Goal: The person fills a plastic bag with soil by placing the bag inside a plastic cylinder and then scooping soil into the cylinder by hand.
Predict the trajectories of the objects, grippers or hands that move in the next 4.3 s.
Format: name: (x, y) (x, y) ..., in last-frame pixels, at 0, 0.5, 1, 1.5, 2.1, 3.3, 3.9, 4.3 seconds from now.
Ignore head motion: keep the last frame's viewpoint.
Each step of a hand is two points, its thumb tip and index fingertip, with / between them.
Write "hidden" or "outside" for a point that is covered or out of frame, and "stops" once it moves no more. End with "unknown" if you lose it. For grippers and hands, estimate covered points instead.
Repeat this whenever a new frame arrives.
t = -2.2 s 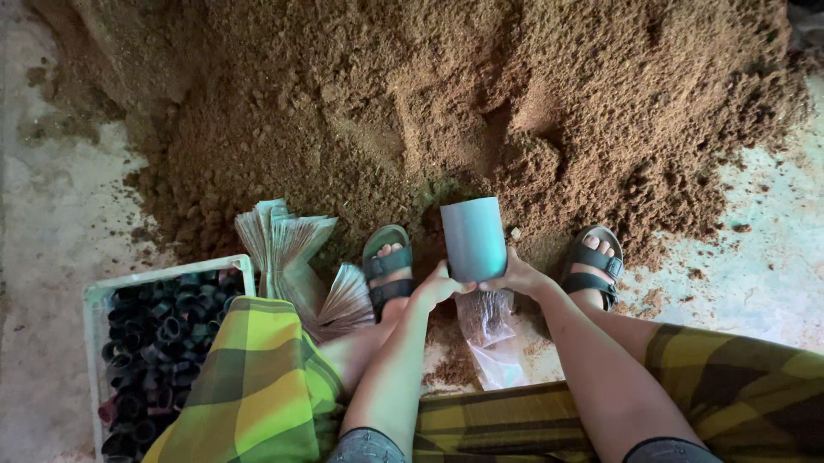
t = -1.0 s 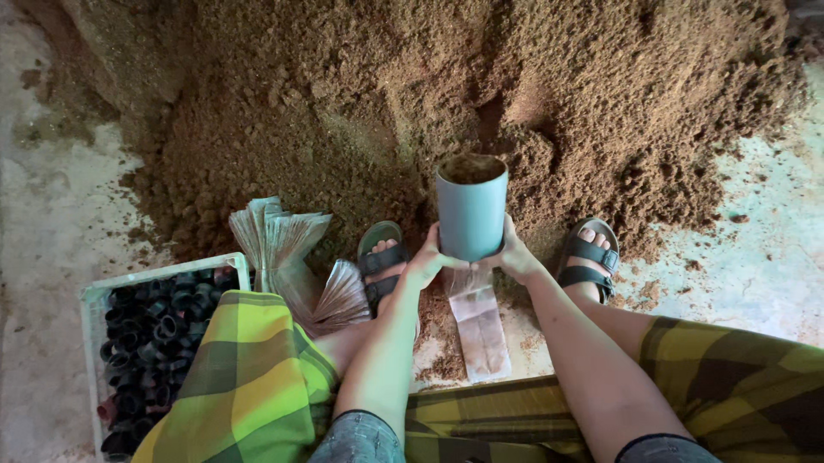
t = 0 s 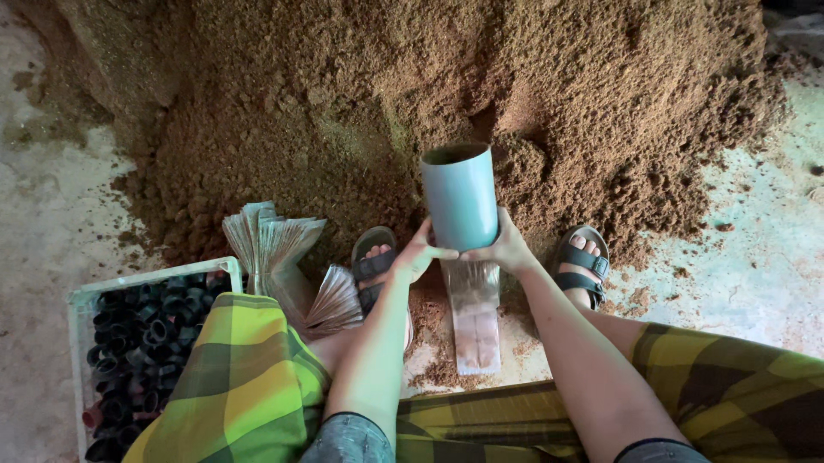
blue-grey plastic cylinder: (461, 199) (464, 203) (463, 258) (439, 224) (439, 207) (471, 191) (467, 181) (473, 193)
clear plastic bag: (474, 316) (473, 315) (496, 345) (475, 327) (466, 319) (467, 304) stops
left hand: (458, 261)/(442, 213) (475, 263)/(445, 206) (491, 308)/(460, 282) (458, 262)/(432, 245) (453, 258)/(423, 220) (466, 253)/(444, 195) (481, 206)/(447, 162) (481, 222)/(450, 172)
right hand: (457, 259)/(481, 211) (461, 265)/(478, 207) (475, 304)/(479, 264) (447, 262)/(456, 236) (445, 259)/(455, 217) (464, 264)/(480, 190) (452, 243)/(480, 198) (472, 248)/(484, 201)

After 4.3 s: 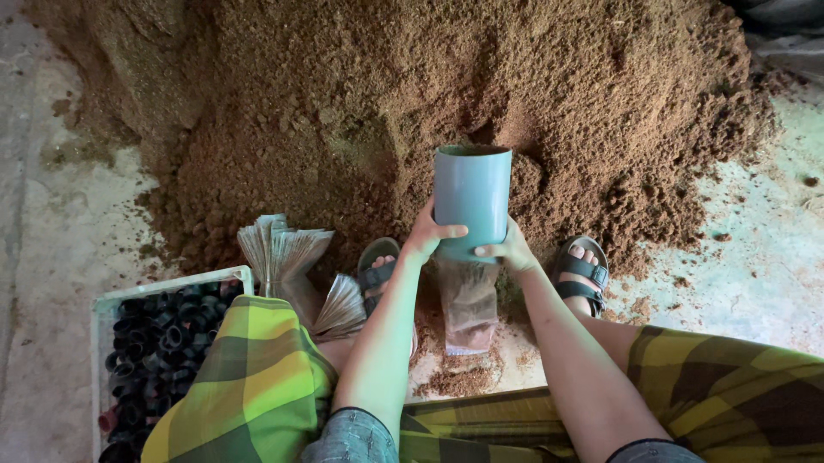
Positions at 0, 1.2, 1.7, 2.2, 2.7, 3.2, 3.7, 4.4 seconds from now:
blue-grey plastic cylinder: (471, 203) (481, 224) (471, 212) (458, 212) (460, 220) (446, 208) (440, 231) (440, 222)
clear plastic bag: (469, 307) (481, 319) (473, 311) (473, 316) (472, 325) stops
left hand: (478, 229)/(450, 185) (490, 243)/(463, 245) (470, 235)/(456, 236) (466, 258)/(440, 226) (462, 271)/(435, 222) (457, 253)/(436, 228) (454, 261)/(438, 262) (454, 252)/(436, 250)
right hand: (470, 255)/(482, 212) (491, 252)/(488, 256) (473, 238)/(483, 237) (456, 255)/(466, 229) (441, 284)/(458, 237) (442, 256)/(456, 228) (450, 262)/(455, 262) (442, 249)/(458, 241)

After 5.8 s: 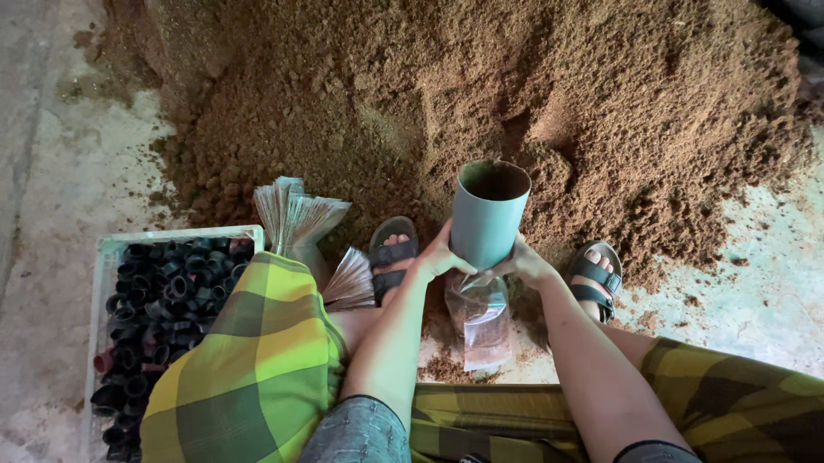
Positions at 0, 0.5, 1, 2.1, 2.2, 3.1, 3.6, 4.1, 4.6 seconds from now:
blue-grey plastic cylinder: (488, 216) (481, 212) (475, 207) (481, 214) (479, 209) (494, 230) (478, 237) (470, 225) (471, 216)
left hand: (479, 274)/(462, 216) (480, 271)/(460, 215) (479, 258)/(456, 224) (475, 272)/(456, 217) (476, 261)/(454, 219) (491, 267)/(474, 259) (479, 269)/(476, 280) (475, 261)/(465, 259) (472, 252)/(460, 249)
right hand: (482, 280)/(494, 225) (478, 273)/(490, 216) (473, 261)/(480, 227) (479, 271)/(490, 214) (473, 261)/(487, 215) (504, 261)/(504, 248) (496, 261)/(491, 271) (483, 249)/(484, 247) (473, 245)/(483, 238)

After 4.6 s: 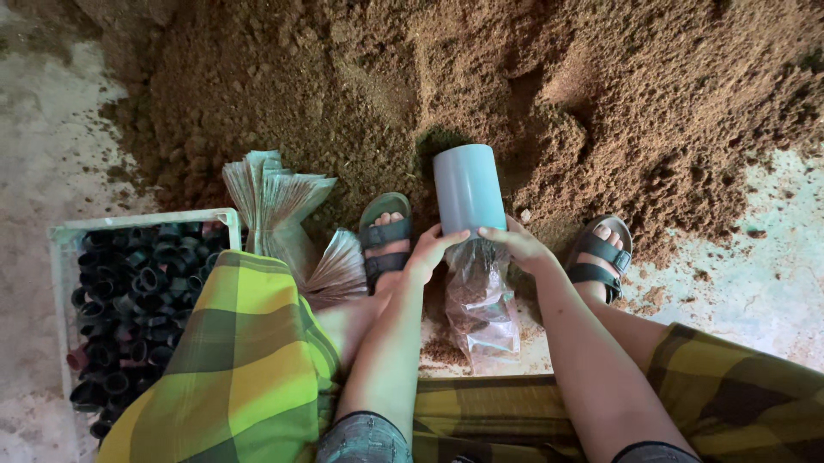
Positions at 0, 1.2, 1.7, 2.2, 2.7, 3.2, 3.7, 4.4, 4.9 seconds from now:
blue-grey plastic cylinder: (470, 192) (495, 187) (512, 175) (515, 174) (505, 154) (497, 160) (504, 160) (517, 162) (516, 149)
clear plastic bag: (483, 305) (488, 310) (486, 288) (487, 286) (484, 282) (485, 287) (486, 284) (486, 290) (493, 276)
left hand: (472, 231)/(457, 225) (495, 253)/(471, 198) (494, 247)/(481, 168) (498, 247)/(484, 161) (508, 193)/(479, 160) (521, 177)/(476, 137) (523, 190)/(481, 138) (481, 172)/(472, 183) (473, 185)/(481, 198)
right hand: (473, 227)/(483, 215) (488, 261)/(504, 194) (495, 253)/(510, 184) (495, 254)/(506, 193) (487, 213)/(531, 163) (473, 223)/(533, 156) (485, 224)/(536, 160) (504, 219)/(522, 162) (508, 214)/(533, 152)

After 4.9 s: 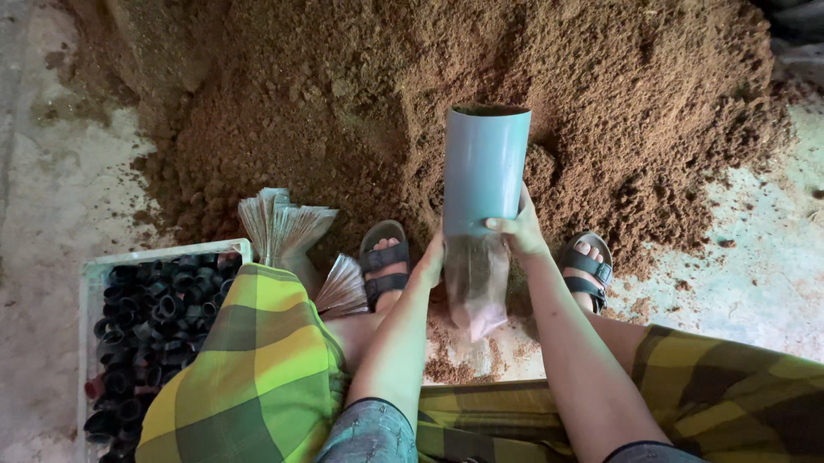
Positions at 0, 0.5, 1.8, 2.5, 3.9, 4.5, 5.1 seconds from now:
blue-grey plastic cylinder: (484, 171) (477, 197) (435, 197) (451, 202) (486, 184) (463, 193) (481, 173)
clear plastic bag: (476, 286) (471, 314) (457, 308) (456, 309) (468, 297) (465, 302) (470, 291)
left hand: (452, 206)/(463, 220) (432, 286)/(448, 263) (449, 234)/(424, 221) (457, 251)/(432, 208) (491, 224)/(460, 193) (484, 206)/(447, 175) (464, 195)/(451, 159)
right hand: (481, 224)/(500, 174) (472, 238)/(488, 204) (439, 226)/(449, 213) (447, 259)/(459, 211) (469, 249)/(498, 191) (445, 248)/(506, 195) (462, 222)/(506, 174)

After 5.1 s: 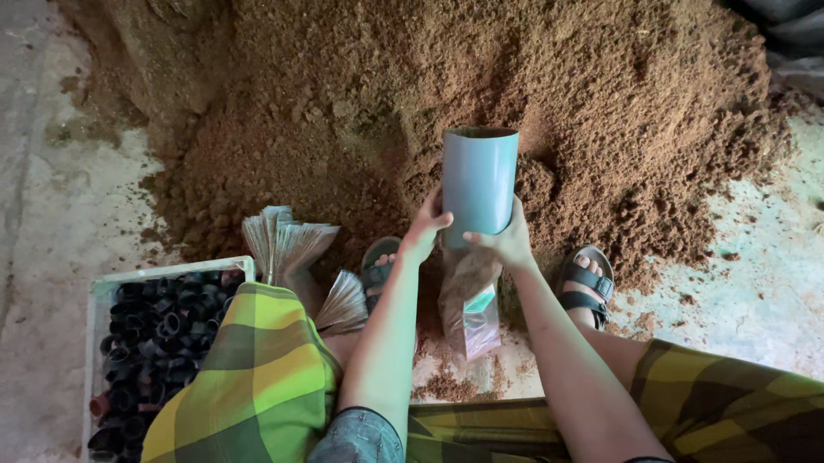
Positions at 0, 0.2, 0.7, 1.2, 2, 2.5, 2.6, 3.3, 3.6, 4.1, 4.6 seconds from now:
blue-grey plastic cylinder: (479, 188) (474, 190) (471, 191) (483, 179) (462, 216) (444, 221) (445, 215) (444, 207) (445, 208) (448, 202) (449, 201)
clear plastic bag: (470, 304) (468, 302) (467, 300) (469, 293) (475, 329) (471, 325) (472, 322) (472, 314) stops
left hand: (462, 209)/(450, 174) (468, 234)/(457, 213) (449, 212)/(447, 221) (471, 205)/(457, 194) (456, 260)/(455, 262) (465, 242)/(448, 248) (461, 243)/(446, 248) (456, 230)/(443, 245) (463, 238)/(441, 246) (464, 241)/(445, 239) (462, 240)/(446, 237)
right hand: (461, 235)/(504, 188) (459, 242)/(500, 197) (459, 242)/(478, 208) (467, 234)/(496, 193) (452, 258)/(474, 238) (440, 256)/(454, 239) (442, 250)/(455, 231) (440, 232)/(458, 227) (447, 236)/(457, 225) stops

